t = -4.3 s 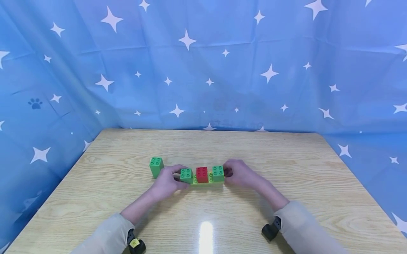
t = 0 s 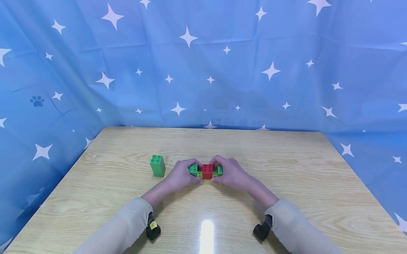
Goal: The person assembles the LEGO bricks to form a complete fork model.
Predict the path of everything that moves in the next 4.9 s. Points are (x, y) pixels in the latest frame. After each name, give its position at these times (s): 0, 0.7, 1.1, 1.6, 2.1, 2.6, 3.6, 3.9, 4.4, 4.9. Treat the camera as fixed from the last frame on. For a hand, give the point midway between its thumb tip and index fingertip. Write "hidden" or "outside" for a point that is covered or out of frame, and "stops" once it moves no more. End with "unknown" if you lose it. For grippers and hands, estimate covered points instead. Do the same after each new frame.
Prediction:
lime plate with green and red bricks: (207, 172) (207, 172) (206, 172) (206, 172) (206, 172) (206, 172) (208, 172) (210, 169) (211, 162) (207, 160)
small yellow LEGO plate: (207, 181) (207, 181) (205, 181) (204, 181) (203, 181) (203, 181) (204, 181) (205, 177) (202, 169) (199, 167)
tall green LEGO block: (158, 166) (158, 166) (158, 166) (158, 166) (158, 166) (158, 165) (163, 167) (170, 169) (181, 170) (189, 173)
left hand: (209, 175) (204, 169) (181, 152) (157, 154) (161, 161) (162, 163) (167, 167) (175, 168) (186, 171) (194, 173)
right hand: (215, 174) (215, 174) (213, 174) (209, 173) (209, 174) (208, 175) (210, 174) (212, 170) (212, 164) (208, 161)

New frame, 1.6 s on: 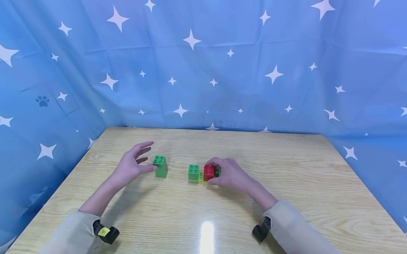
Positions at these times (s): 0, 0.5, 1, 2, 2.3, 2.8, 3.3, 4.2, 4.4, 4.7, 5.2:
lime plate with green and red bricks: (209, 174) (208, 174) (208, 174) (210, 174) (212, 171) (213, 164) (209, 161) (206, 162) (205, 162) stops
small yellow LEGO plate: (206, 183) (205, 183) (205, 183) (206, 183) (207, 179) (205, 170) (202, 169) (199, 170) stops
tall green LEGO block: (160, 167) (160, 167) (161, 166) (165, 168) (173, 170) (184, 172) (192, 174) (199, 177) stops
left hand: (160, 155) (163, 162) (165, 165) (170, 168) (177, 170) (188, 173) (197, 175) (205, 175) (205, 175) (205, 175) (196, 159)
right hand: (211, 175) (211, 175) (210, 177) (213, 176) (215, 172) (214, 166) (210, 162) (207, 163) stops

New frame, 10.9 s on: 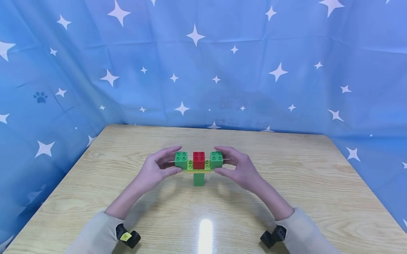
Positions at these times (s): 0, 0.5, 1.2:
lime plate with green and red bricks: (199, 162) (202, 160) (213, 148)
small yellow LEGO plate: (199, 172) (202, 171) (212, 159)
tall green LEGO block: (199, 179) (202, 179) (210, 173)
left hand: (186, 159) (188, 157) (201, 145)
right hand: (220, 160) (225, 158) (237, 149)

